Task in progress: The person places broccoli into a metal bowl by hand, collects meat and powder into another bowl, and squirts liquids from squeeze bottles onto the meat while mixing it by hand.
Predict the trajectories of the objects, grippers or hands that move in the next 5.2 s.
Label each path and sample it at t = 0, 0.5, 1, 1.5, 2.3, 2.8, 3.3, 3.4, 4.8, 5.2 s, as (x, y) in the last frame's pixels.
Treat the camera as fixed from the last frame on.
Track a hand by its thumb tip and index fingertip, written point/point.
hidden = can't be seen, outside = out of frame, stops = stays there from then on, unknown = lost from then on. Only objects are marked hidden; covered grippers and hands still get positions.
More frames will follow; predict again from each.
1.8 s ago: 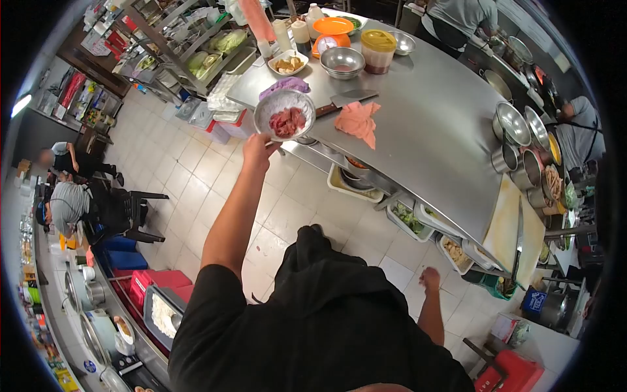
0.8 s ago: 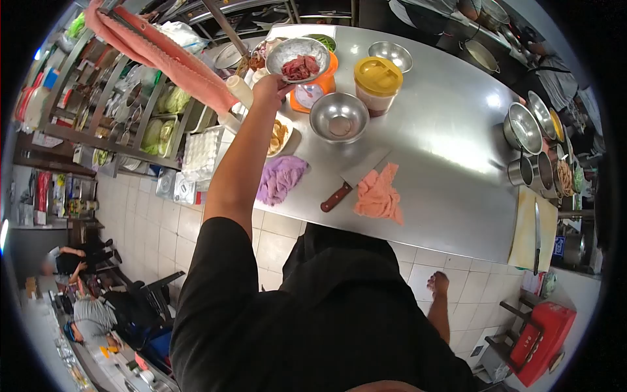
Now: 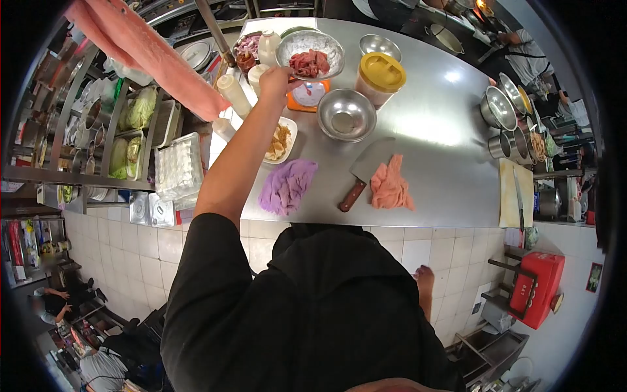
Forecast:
metal bowl of sliced meat and powder: (310, 56) (310, 56) (313, 55) (421, 157) (415, 182) stops
small clear squeeze bottle: (223, 128) (223, 128) (223, 128) (223, 128) (223, 128) (223, 130) (255, 125) (291, 129) (401, 173) (381, 165)
left hand: (291, 68)/(291, 69) (287, 65)/(288, 68) (291, 67)/(292, 68) (393, 153)/(393, 154) (317, 164)/(312, 155) (239, 135)/(215, 129) (276, 134)/(266, 120) (304, 141)/(298, 123) (393, 176)/(398, 173) (370, 177)/(374, 159)
right hand: (420, 267)/(420, 264) (419, 251)/(420, 246) (424, 258)/(424, 255) (431, 176)/(442, 161) (419, 181)/(422, 169) (416, 181)/(412, 176) (432, 178)/(428, 170) (432, 177)/(427, 169) (421, 176)/(417, 175) (408, 187)/(408, 177)

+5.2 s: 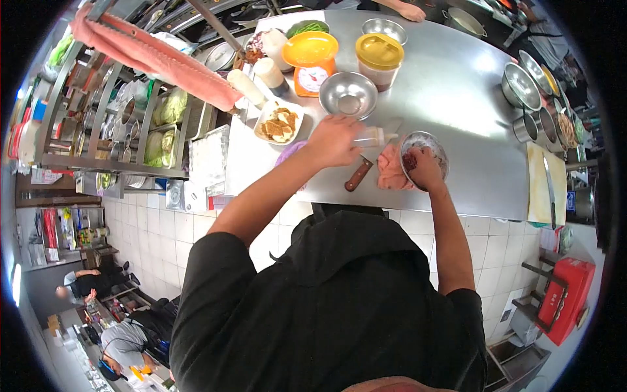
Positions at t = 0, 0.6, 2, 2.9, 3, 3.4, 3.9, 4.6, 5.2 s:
small clear squeeze bottle: (369, 137) (229, 121) (239, 112) stops
wide squeeze bottle of dark sauce: (271, 76) (271, 76) (271, 75) (260, 73) (264, 77) (358, 121) (399, 144) (393, 134) (267, 75)
left hand: (356, 148)/(358, 130) (234, 122)/(225, 119) (279, 81)/(256, 74) (278, 78)/(259, 68) (284, 84)/(264, 71) (353, 133)/(352, 109) (387, 147)/(396, 136) (383, 146)/(389, 121) (280, 83)/(264, 74)
right hand: (413, 165)/(413, 155) (416, 162)/(415, 153) (421, 155)/(420, 150) (424, 143)/(429, 141) (426, 137)/(427, 145) (437, 155)/(434, 152) (429, 152)/(423, 154) (419, 166)/(417, 152) (423, 156)/(419, 146)

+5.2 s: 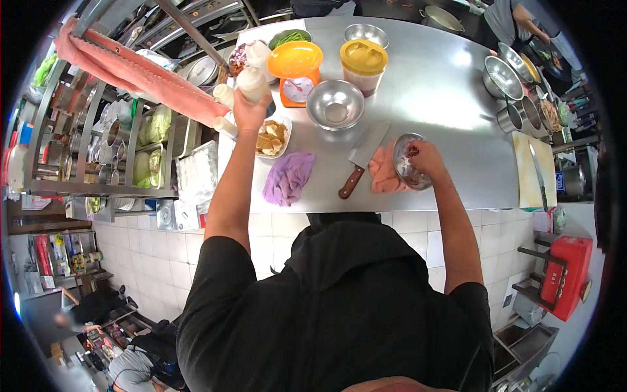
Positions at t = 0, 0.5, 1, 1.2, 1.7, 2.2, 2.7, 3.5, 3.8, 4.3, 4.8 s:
small clear squeeze bottle: (225, 126) (225, 126) (225, 126) (225, 126) (225, 126) (225, 126) (225, 126) (223, 128) (225, 128) (226, 129) (372, 153)
left hand: (268, 96)/(251, 88) (264, 93)/(250, 85) (262, 101)/(245, 93) (282, 116)/(271, 107) (356, 159)/(353, 149) (363, 171)/(362, 163) (388, 166)/(386, 161) (236, 134)/(214, 135) (237, 128)/(223, 127) (241, 131)/(228, 127) (359, 161)/(362, 147)
right hand: (414, 158)/(409, 148) (406, 161)/(402, 151) (413, 155)/(411, 149) (416, 163)/(413, 157) (401, 160)/(401, 151) (404, 148)/(413, 153) (404, 153)/(404, 146) (409, 157)/(408, 156) (418, 157)/(415, 151) (434, 152)/(427, 149) (419, 152)/(414, 150)

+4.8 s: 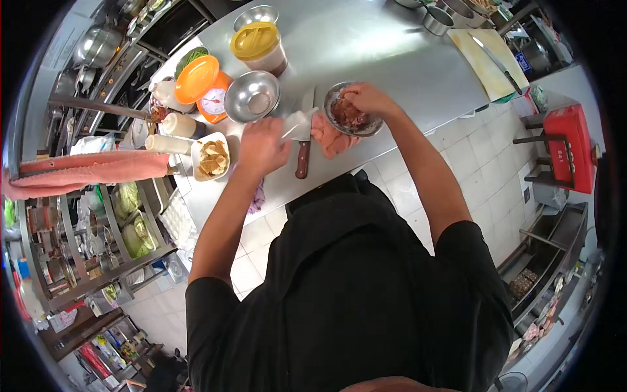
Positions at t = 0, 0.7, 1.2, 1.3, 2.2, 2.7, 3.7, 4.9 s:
small clear squeeze bottle: (294, 125) (316, 108) (314, 106) (314, 106) (275, 114) (181, 173) (176, 169) (176, 169)
left hand: (284, 140)/(280, 126) (303, 117)/(304, 111) (300, 114)/(301, 111) (300, 114)/(301, 110) (276, 131)/(265, 114) (195, 173)/(183, 171) (185, 187)/(177, 188) (337, 125)/(333, 128)
right hand: (348, 99)/(344, 98) (353, 108)/(346, 111) (346, 105)/(343, 101) (347, 105)/(343, 100) (344, 106)/(344, 103) (345, 115)/(346, 107) (343, 110)/(342, 104) (341, 122)/(342, 118)

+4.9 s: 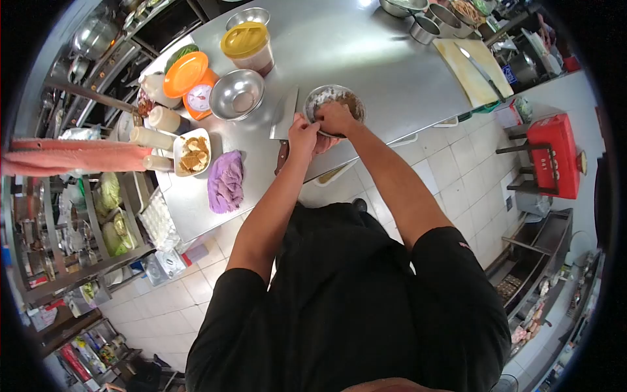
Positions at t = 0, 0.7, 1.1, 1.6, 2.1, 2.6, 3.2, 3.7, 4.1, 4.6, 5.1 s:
metal bowl of sliced meat and powder: (333, 110) (460, 127) (506, 142) (529, 154) (548, 197) (548, 227) (545, 243) (545, 259) (546, 265) stops
shallow metal bowl of pale minced food: hidden hidden hidden hidden hidden hidden (516, 344) (516, 344) (515, 345) (518, 355) (528, 337)
left hand: (318, 124)/(314, 126) (441, 132)/(438, 134) (491, 138)/(489, 138) (516, 148)/(515, 145) (539, 187)/(539, 185) (545, 218)/(545, 215) (545, 232)/(546, 231) (547, 250)/(548, 249) (548, 257)/(549, 256) stops
right hand: (322, 121)/(324, 118) (460, 123)/(455, 122) (511, 139)/(509, 133) (540, 155)/(540, 151) (555, 200)/(555, 199) (559, 243)/(559, 239) (526, 293)/(526, 295) (522, 341)/(522, 339) (511, 350)/(510, 348) (515, 354)/(513, 351) (530, 339)/(527, 341)

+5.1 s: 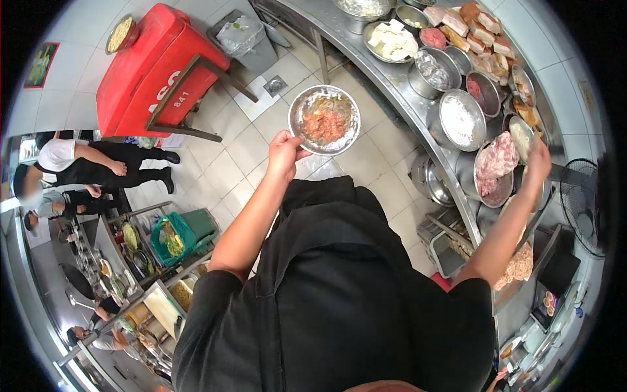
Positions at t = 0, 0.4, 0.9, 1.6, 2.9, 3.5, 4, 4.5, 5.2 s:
metal bowl of sliced meat and powder: (324, 121) (285, 132) (200, 184) (146, 158) (113, 200) (104, 245) (97, 252) (97, 252) hidden
left hand: (301, 137)/(297, 138) (277, 149)/(271, 151) (206, 191)/(202, 197) (161, 167)/(159, 170) (122, 207)/(122, 209) (111, 249)/(112, 250) (115, 227)/(117, 228) (158, 167)/(160, 165) (175, 119)/(177, 117)
right hand: (530, 134)/(529, 136) (286, 143)/(286, 135) (209, 176)/(208, 175) (150, 140)/(149, 141) (250, 102)/(249, 100) (210, 110)/(209, 111) (215, 120)/(216, 123) (241, 135)/(243, 137) (273, 11)/(272, 12)

